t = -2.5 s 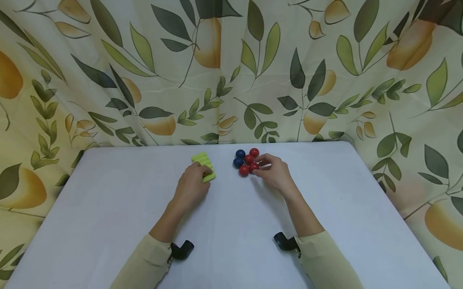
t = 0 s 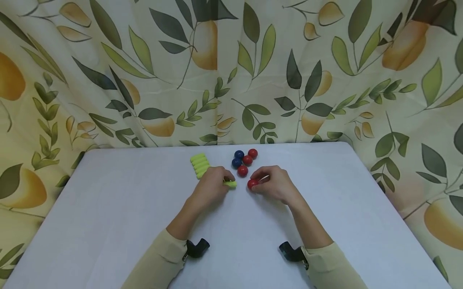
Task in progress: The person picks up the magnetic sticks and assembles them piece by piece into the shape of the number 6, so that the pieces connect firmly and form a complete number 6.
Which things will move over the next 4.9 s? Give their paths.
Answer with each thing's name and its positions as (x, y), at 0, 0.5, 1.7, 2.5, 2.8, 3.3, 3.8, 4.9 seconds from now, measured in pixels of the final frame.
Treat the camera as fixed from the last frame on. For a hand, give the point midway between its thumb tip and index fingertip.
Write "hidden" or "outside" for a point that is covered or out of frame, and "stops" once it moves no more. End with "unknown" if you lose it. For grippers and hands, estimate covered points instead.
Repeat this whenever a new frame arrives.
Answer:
left hand: (239, 184) (241, 184) (246, 185) (243, 183) (243, 179) (245, 171) (245, 164) (244, 165)

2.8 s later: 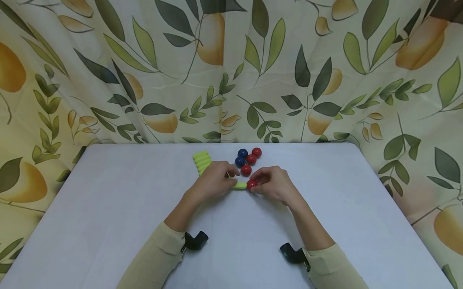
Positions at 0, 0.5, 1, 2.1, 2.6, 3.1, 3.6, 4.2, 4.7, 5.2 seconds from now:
blue magnetic ball: (240, 162) (240, 162) (240, 162) (238, 163) (234, 164) (226, 170) (220, 178) (220, 184) (222, 186) (224, 187)
left hand: (246, 179) (249, 170) (249, 163) (248, 164) (245, 166) (238, 171) (231, 180) (230, 185) (233, 187) (234, 187)

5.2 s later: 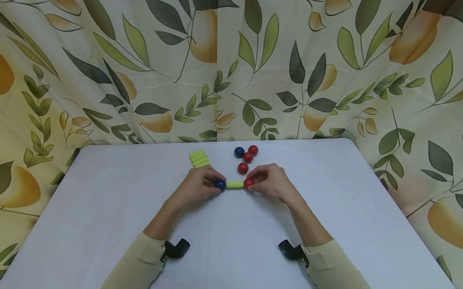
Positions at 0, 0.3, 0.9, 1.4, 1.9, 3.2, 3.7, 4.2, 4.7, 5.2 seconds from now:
left hand: (231, 186) (231, 186) (231, 185) (231, 185) (228, 184) (215, 170) stops

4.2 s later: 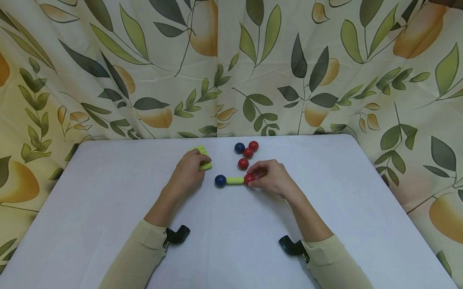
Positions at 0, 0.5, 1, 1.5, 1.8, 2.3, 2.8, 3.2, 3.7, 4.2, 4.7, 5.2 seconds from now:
lime green magnetic stick: (205, 166) (205, 167) (205, 169) (205, 171) (206, 175) (214, 188) (219, 195) stops
left hand: (214, 166) (214, 168) (214, 169) (217, 170) (218, 174) (223, 183) (228, 192) stops

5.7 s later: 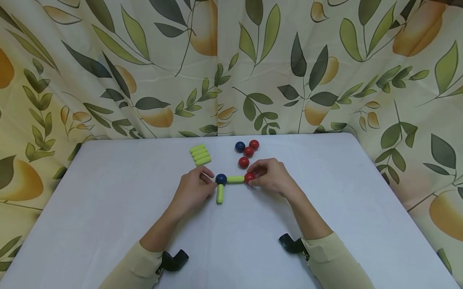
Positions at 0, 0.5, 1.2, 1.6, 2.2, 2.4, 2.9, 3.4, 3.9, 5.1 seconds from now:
left hand: (223, 181) (230, 174) (231, 180) stops
right hand: (256, 177) (256, 178) (256, 178) (256, 178) (256, 178) (256, 177) (256, 162) (255, 161) (252, 163) (250, 163)

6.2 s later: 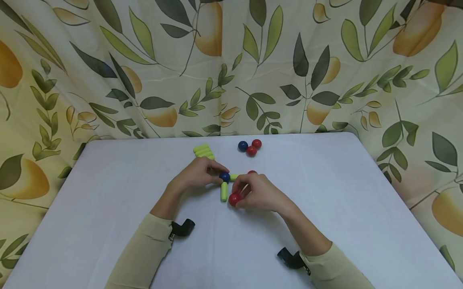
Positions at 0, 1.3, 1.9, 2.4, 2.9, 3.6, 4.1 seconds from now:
red magnetic ball: (234, 199) (225, 205) stops
right hand: (242, 199) (234, 206) (234, 206) (234, 206) (234, 206) (234, 206) (242, 193)

